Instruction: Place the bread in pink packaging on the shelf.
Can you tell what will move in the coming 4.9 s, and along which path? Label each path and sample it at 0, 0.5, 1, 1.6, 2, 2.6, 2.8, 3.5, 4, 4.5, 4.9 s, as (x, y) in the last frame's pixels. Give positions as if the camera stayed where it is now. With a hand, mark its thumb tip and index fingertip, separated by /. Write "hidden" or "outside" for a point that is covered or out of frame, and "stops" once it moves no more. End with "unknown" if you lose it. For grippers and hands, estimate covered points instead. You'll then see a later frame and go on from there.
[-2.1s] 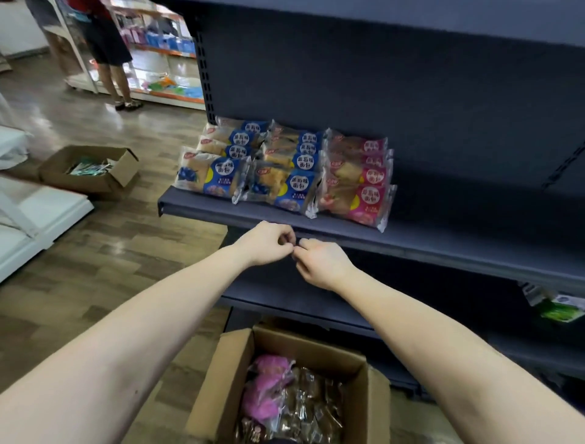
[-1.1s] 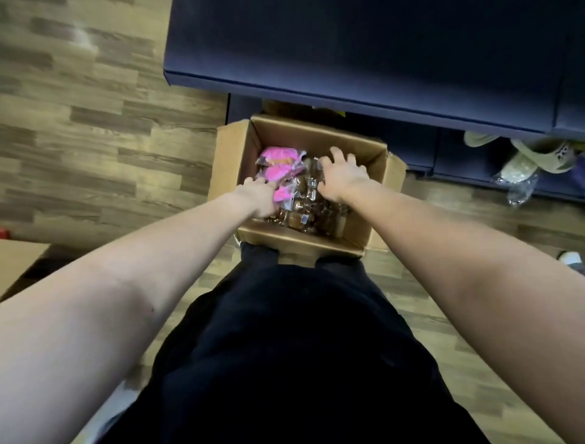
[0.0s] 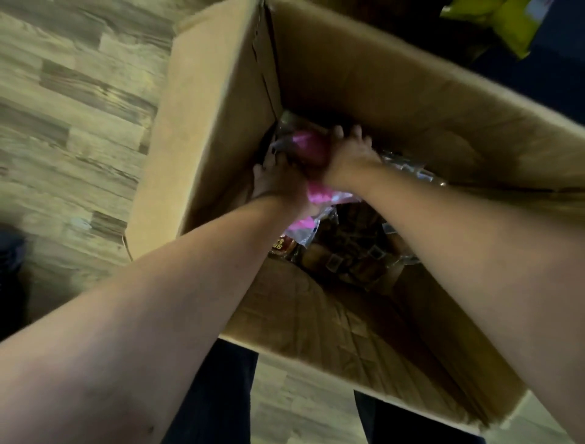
bread in pink packaging: (315, 152) (351, 137) hidden hidden hidden hidden hidden hidden hidden hidden hidden
bread in pink packaging: (309, 189) (314, 212) hidden hidden hidden hidden hidden hidden hidden hidden hidden
left hand: (316, 207)/(296, 160) (315, 233)/(293, 173) unknown
right hand: (308, 177)/(333, 134) (323, 187)/(352, 105) unknown

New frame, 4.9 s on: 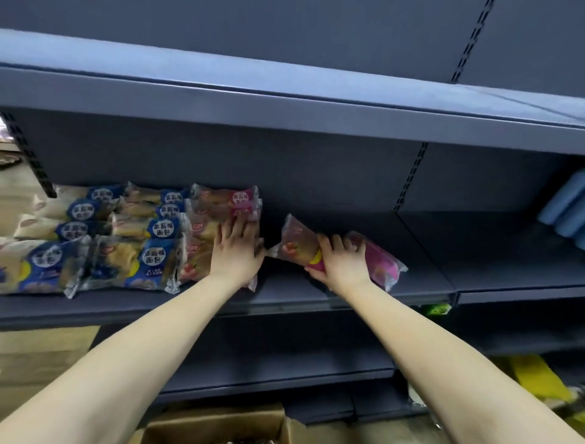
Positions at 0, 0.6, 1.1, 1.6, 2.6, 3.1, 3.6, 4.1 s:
bread in pink packaging: (379, 262) (379, 262) (379, 262) (379, 262) (379, 256) (344, 244) (316, 240) (296, 225)
bread in pink packaging: (303, 245) (292, 204) stops
left hand: (261, 245)/(253, 223) (249, 227)/(238, 204) (250, 226)/(240, 207) (309, 226)/(306, 200) (355, 267)/(366, 233) (329, 238)/(319, 232) (294, 219)/(293, 212) (252, 233)/(241, 209)
right hand: (312, 285)/(329, 250) (297, 214)/(290, 195) (287, 225)/(279, 188) (352, 226)/(357, 202) (374, 271)/(375, 252) (362, 218)/(359, 211) (314, 257)/(308, 215) (300, 237)/(291, 213)

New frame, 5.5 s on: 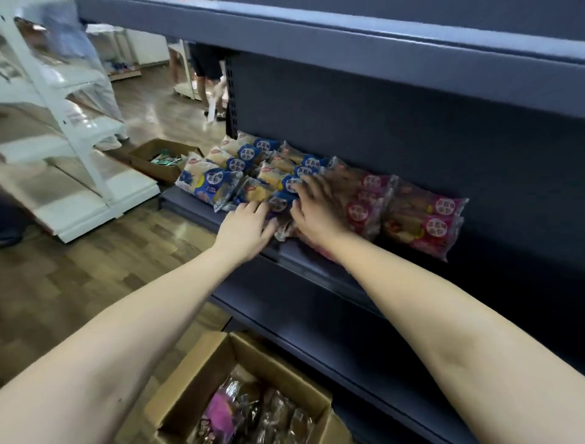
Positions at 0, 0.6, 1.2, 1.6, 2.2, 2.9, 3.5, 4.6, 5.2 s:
bread in pink packaging: (220, 415) (220, 415) (220, 415) (220, 415) (217, 409) (221, 411) (207, 343) (256, 209) (378, 214)
left hand: (275, 218)/(264, 212) (208, 372)/(202, 358) outside (211, 437)/(210, 427) (206, 417)/(198, 420) (210, 416)/(203, 414) (199, 334)/(203, 345) (244, 218)/(245, 191) (369, 180)/(352, 177)
right hand: (294, 201)/(297, 190) (233, 342)/(232, 332) (249, 429)/(248, 411) (235, 422)/(239, 408) (204, 425)/(219, 393) (223, 426)/(236, 405) (212, 362)/(217, 335) (276, 231)/(292, 172) (376, 248)/(409, 213)

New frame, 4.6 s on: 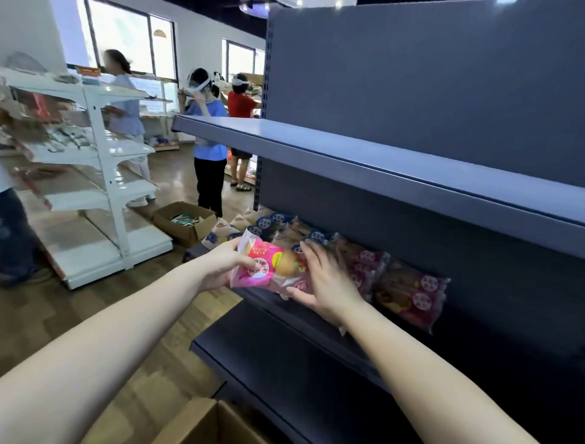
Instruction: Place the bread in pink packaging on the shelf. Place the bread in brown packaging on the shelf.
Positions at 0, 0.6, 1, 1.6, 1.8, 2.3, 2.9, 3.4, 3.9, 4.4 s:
bread in pink packaging: (271, 266) (367, 280) (428, 305) (411, 352) (413, 339) (402, 310) (402, 309) (404, 314) stops
left hand: (260, 273)/(263, 252) (358, 252)/(348, 249) (434, 336)/(430, 328) (407, 346)/(414, 326) (387, 305)/(384, 293) (361, 297)/(358, 268) (362, 305)/(360, 274) (338, 289)/(339, 258) (247, 302)/(252, 282) (202, 399)/(206, 383)
right hand: (285, 286)/(301, 241) (365, 308)/(392, 282) (422, 343)/(439, 315) (423, 413)/(425, 353) (411, 377)/(428, 339) (397, 326)/(402, 293) (370, 316)/(403, 282) (354, 294)/(367, 266) (271, 304)/(273, 297) (235, 373)/(236, 361)

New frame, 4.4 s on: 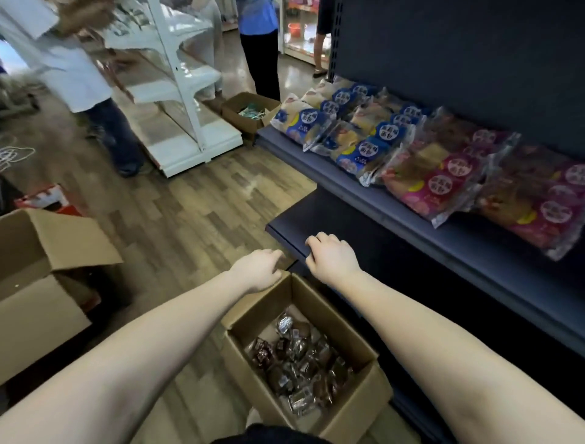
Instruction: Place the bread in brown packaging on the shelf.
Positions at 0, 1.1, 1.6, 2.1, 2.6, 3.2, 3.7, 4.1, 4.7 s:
bread in brown packaging: (283, 349) (283, 349) (283, 349) (283, 349) (284, 345) (284, 350) (289, 340) (286, 317) (267, 163)
bread in brown packaging: (322, 352) (322, 352) (322, 352) (322, 352) (323, 350) (324, 354) (326, 353) (310, 320) (316, 166)
left hand: (279, 268)/(282, 256) (277, 379)/(278, 373) (297, 377)/(298, 365) (287, 369)/(287, 348) (287, 353)/(294, 333) (287, 361)/(294, 334) (296, 347)/(297, 324) (288, 319)/(292, 290) (282, 159)/(271, 120)
right hand: (309, 251)/(309, 241) (329, 371)/(329, 350) (320, 383)/(322, 363) (324, 362)/(325, 343) (314, 361)/(319, 339) (313, 365)/(317, 343) (314, 361)/(321, 340) (297, 332)/(301, 309) (311, 184)/(306, 148)

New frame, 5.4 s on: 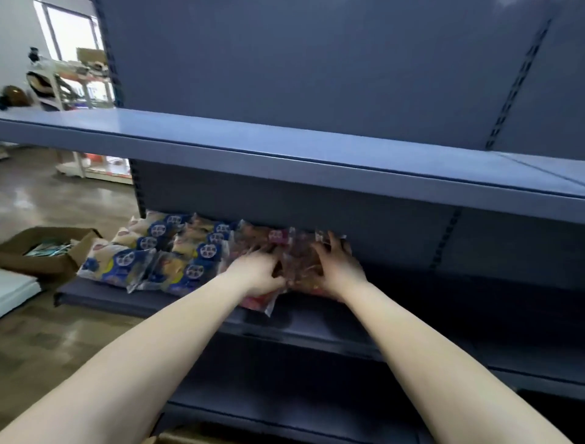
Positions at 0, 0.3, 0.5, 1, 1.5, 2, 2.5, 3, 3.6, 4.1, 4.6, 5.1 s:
bread in brown packaging: (272, 266) (353, 287) (378, 314) (380, 324) (380, 322) (372, 322) stops
bread in brown packaging: (322, 259) (401, 291) (431, 322) (424, 330) (425, 326) (444, 318) (440, 306) (378, 281) (325, 296) (290, 306) (327, 283) (374, 273)
left hand: (285, 276)/(283, 248) (363, 298)/(364, 260) (390, 321)/(391, 290) (402, 333)/(393, 299) (405, 335)/(394, 296) (395, 327)/(390, 278) (416, 292)/(389, 259) (376, 282)/(361, 262) (325, 299)/(313, 239) (295, 298)/(279, 246) (277, 289)/(273, 264) (331, 285)/(333, 259)
right hand: (312, 271)/(311, 239) (395, 304)/(404, 257) (428, 336)/(435, 290) (402, 337)/(431, 302) (404, 336)/(424, 297) (446, 327)/(439, 312) (455, 286)/(447, 287) (399, 284)/(396, 272) (345, 291)/(331, 258) (306, 315)/(287, 279) (321, 299)/(335, 270) (370, 284)/(382, 262)

